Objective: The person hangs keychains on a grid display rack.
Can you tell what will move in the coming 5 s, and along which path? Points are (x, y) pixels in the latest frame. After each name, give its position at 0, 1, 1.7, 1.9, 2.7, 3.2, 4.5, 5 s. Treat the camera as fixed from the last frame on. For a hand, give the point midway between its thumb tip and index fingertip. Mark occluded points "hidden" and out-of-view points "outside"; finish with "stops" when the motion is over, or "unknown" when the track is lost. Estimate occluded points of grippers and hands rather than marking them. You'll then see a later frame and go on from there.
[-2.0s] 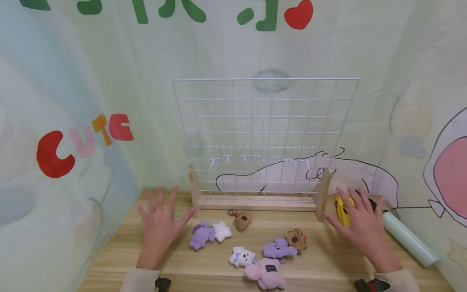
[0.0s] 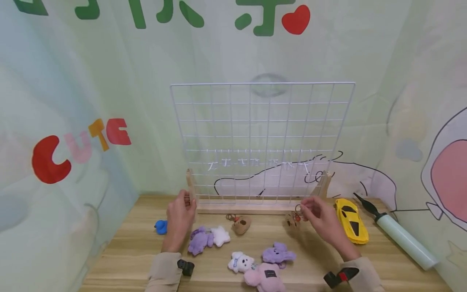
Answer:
brown capybara plush keychain: (293, 220) (298, 191) (304, 189) stops
purple big-eared plush keychain: (278, 255) (278, 255) (278, 255) (278, 255) (278, 255) (278, 250) (280, 235) (278, 212)
right hand: (291, 205) (302, 176) (308, 174) (309, 180) (277, 248) (277, 251) (277, 219) (277, 200)

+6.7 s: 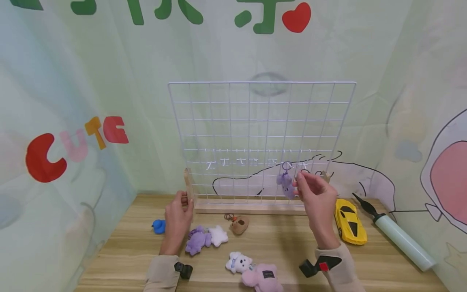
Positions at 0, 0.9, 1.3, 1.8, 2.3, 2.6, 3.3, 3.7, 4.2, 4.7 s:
white puppy plush keychain: (239, 262) (239, 262) (238, 262) (247, 260) (246, 259) (248, 237) (263, 206) (268, 190) (268, 190) (269, 186)
right hand: (289, 173) (247, 254) (245, 255) (247, 248) (248, 247) (246, 230) (259, 190) (263, 175) (265, 168) (265, 166)

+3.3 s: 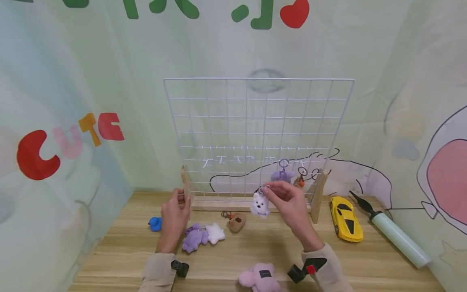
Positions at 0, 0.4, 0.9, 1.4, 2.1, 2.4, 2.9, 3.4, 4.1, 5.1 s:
white puppy plush keychain: (260, 204) (265, 188) (265, 188) (266, 184) (265, 174) stops
pink plush keychain: (260, 278) (260, 278) (260, 278) (260, 278) (260, 278) (260, 278) (261, 280) (263, 259) (258, 241) (261, 234)
right hand: (256, 188) (261, 173) (262, 166) (262, 164) (268, 167) (265, 189) (242, 258) (256, 256) (258, 234) (254, 224)

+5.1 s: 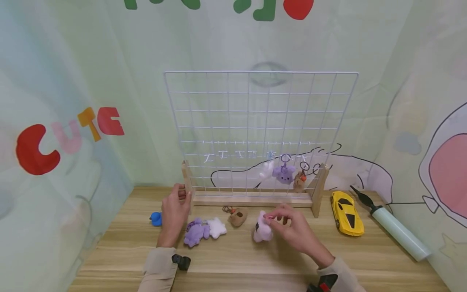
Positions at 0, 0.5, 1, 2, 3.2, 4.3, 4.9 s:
pink plush keychain: (263, 229) (261, 218) (258, 210) (255, 192) (247, 177) (253, 172) (253, 172)
right hand: (256, 219) (254, 206) (255, 195) (248, 175) (248, 158) (254, 189) (289, 198)

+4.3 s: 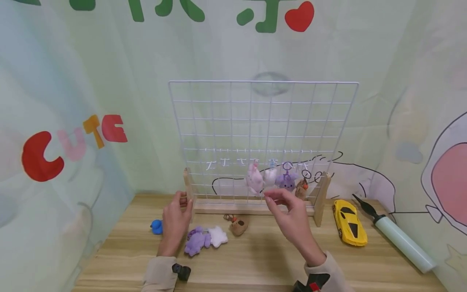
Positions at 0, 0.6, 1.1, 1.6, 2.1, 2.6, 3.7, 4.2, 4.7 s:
brown capybara plush keychain: (239, 226) (239, 226) (239, 226) (239, 226) (238, 227) (241, 227) (241, 228) (238, 230) (241, 214)
left hand: (182, 196) (182, 196) (183, 196) (194, 196) (222, 219) (224, 227) (226, 229) (223, 224) (228, 206)
right hand: (256, 196) (291, 205) (311, 200) stops

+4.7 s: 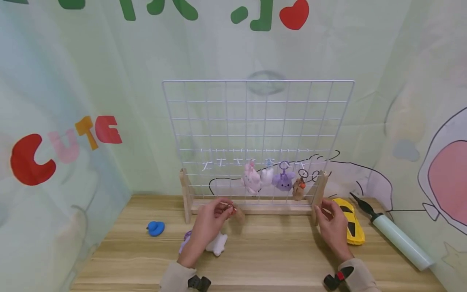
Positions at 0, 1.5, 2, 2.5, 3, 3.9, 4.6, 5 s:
brown capybara plush keychain: (237, 215) (250, 181) (249, 183) (249, 183) (249, 183) (239, 189) (239, 188) (240, 185)
left hand: (225, 206) (229, 169) stops

